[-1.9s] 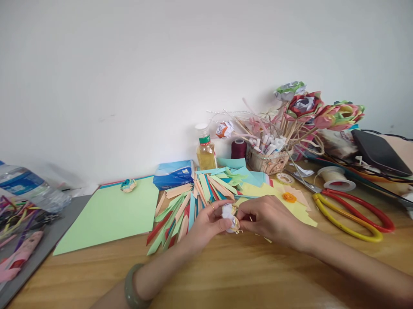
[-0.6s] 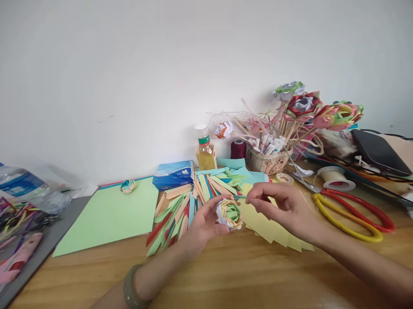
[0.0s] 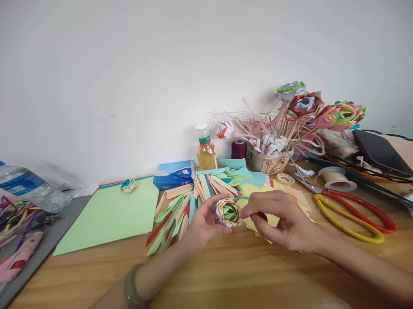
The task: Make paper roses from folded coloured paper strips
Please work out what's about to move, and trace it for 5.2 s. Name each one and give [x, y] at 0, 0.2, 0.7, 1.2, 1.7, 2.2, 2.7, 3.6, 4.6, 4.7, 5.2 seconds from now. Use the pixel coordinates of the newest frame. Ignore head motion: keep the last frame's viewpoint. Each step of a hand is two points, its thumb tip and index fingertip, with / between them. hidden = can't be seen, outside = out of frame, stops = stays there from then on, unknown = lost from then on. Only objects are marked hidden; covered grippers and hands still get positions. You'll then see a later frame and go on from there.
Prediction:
white, peach and green paper rose: [228, 213] [227, 213] [226, 211] [225, 208] [223, 208] [226, 209] [219, 215] [227, 222] [226, 219] [227, 220] [223, 221]
left hand: [234, 232]/[228, 196] [235, 231]/[228, 197] [235, 229]/[228, 197] [233, 226]/[221, 196] [232, 224]/[220, 195] [229, 226]/[224, 197] [227, 220]/[220, 201] [221, 211]/[235, 206] [222, 215]/[231, 200] [222, 216]/[231, 202] [217, 214]/[230, 201]
right hand: [253, 213]/[243, 223] [241, 219]/[238, 226] [241, 216]/[242, 221] [248, 219]/[241, 216] [251, 203]/[246, 208] [251, 206]/[244, 209] [230, 219]/[234, 229] [234, 213]/[239, 225] [236, 213]/[239, 227] [235, 214]/[241, 230] [241, 224]/[228, 225]

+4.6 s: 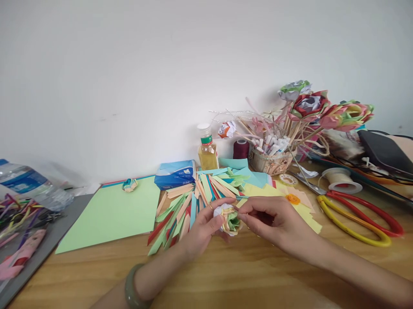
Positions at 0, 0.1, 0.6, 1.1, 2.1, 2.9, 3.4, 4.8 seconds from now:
white, peach and green paper rose: [228, 220] [229, 221] [225, 222] [225, 221] [227, 222] [224, 213] stops
left hand: [224, 216]/[233, 201] [224, 217]/[233, 203] [219, 215]/[232, 201] [214, 206]/[234, 205] [219, 209]/[236, 210] [227, 223]/[227, 200] [229, 228]/[231, 204] [228, 225]/[229, 203]
right hand: [238, 214]/[241, 229] [237, 215]/[243, 231] [243, 225]/[230, 226] [249, 219]/[238, 225] [243, 221]/[230, 225] [236, 216]/[240, 226] [236, 220]/[237, 225] [235, 218]/[235, 226]

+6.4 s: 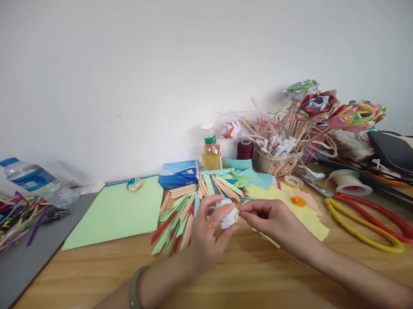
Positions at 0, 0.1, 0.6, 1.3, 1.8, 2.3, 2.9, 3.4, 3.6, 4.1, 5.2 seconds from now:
left hand: [232, 224]/[234, 207] [233, 225]/[236, 210] [233, 226]/[235, 210] [235, 226]/[234, 207] [237, 231]/[232, 205] [237, 227]/[239, 209] [235, 227]/[235, 202] [229, 225]/[233, 206] [235, 230]/[239, 209] [235, 229]/[239, 209] [218, 200]/[232, 201]
right hand: [240, 213]/[236, 221] [240, 215]/[239, 223] [237, 213]/[238, 223] [237, 216]/[234, 218] [237, 214]/[240, 223] [235, 217]/[240, 223] [234, 214]/[238, 223] [236, 216]/[238, 224] [232, 220]/[242, 223] [234, 220]/[243, 224] [241, 207]/[237, 207]

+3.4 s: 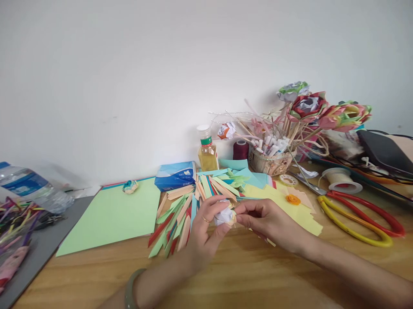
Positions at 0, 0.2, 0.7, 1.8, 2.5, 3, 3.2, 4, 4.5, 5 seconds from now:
white, peach and green paper rose: [226, 214] [228, 218] [229, 218] [225, 216] [231, 225] [230, 225] [230, 224] [228, 237] [227, 237] [226, 234]
left hand: [226, 225]/[229, 206] [231, 229]/[234, 209] [231, 229]/[235, 209] [214, 201]/[229, 201] [223, 205]/[238, 213] [223, 205]/[239, 211] [223, 206]/[237, 210] [226, 208]/[240, 230] [224, 206]/[245, 230] [224, 205]/[239, 227]
right hand: [232, 216]/[234, 224] [228, 220]/[239, 223] [230, 220]/[239, 223] [237, 207]/[233, 207] [239, 214]/[239, 218] [244, 219]/[236, 220] [243, 218]/[236, 220] [236, 229]/[245, 235] [233, 223]/[240, 221] [230, 218]/[238, 215]

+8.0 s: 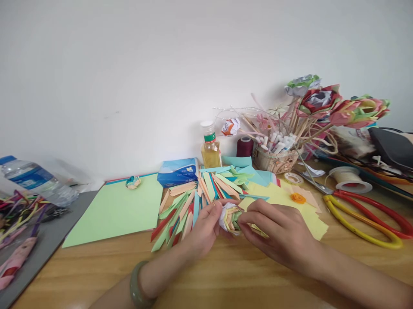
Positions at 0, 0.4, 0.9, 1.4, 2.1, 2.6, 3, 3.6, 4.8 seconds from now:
white, peach and green paper rose: [230, 219] [231, 219] [229, 222] [229, 210] [229, 207] [229, 208] [228, 213] [230, 222] [230, 225]
left hand: [221, 200]/[237, 201] [222, 202]/[238, 201] [222, 200]/[237, 207] [219, 197]/[231, 195] [221, 205]/[225, 194] [217, 198]/[227, 194] [218, 196]/[234, 199] [223, 199]/[239, 209] [224, 198]/[242, 212]
right hand: [245, 220]/[243, 225] [245, 218]/[243, 223] [249, 218]/[246, 227] [247, 210]/[249, 223] [242, 209]/[237, 219] [251, 208]/[241, 209] [249, 212]/[237, 209] [246, 222]/[231, 217] [249, 227]/[236, 227]

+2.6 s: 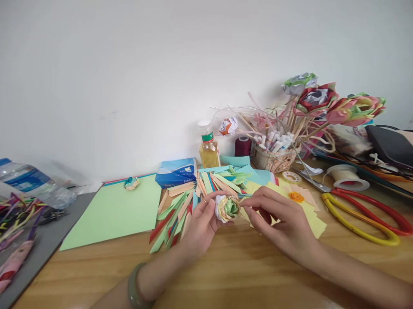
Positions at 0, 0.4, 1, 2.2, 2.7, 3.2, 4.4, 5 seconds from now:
white, peach and green paper rose: [227, 208] [226, 213] [229, 222] [229, 225] [229, 225] [227, 228] [234, 211] [229, 205]
left hand: [215, 198]/[225, 194] [216, 196]/[233, 199] [222, 199]/[237, 208] [223, 198]/[241, 212] [224, 199]/[240, 212] [221, 199]/[236, 209] [225, 207]/[232, 196] [233, 217]/[227, 192]
right hand: [249, 208]/[239, 209] [247, 212]/[235, 209] [244, 221]/[229, 218] [247, 227]/[235, 227] [246, 232]/[234, 230] [240, 227]/[227, 219] [238, 217]/[227, 197] [234, 208]/[230, 196]

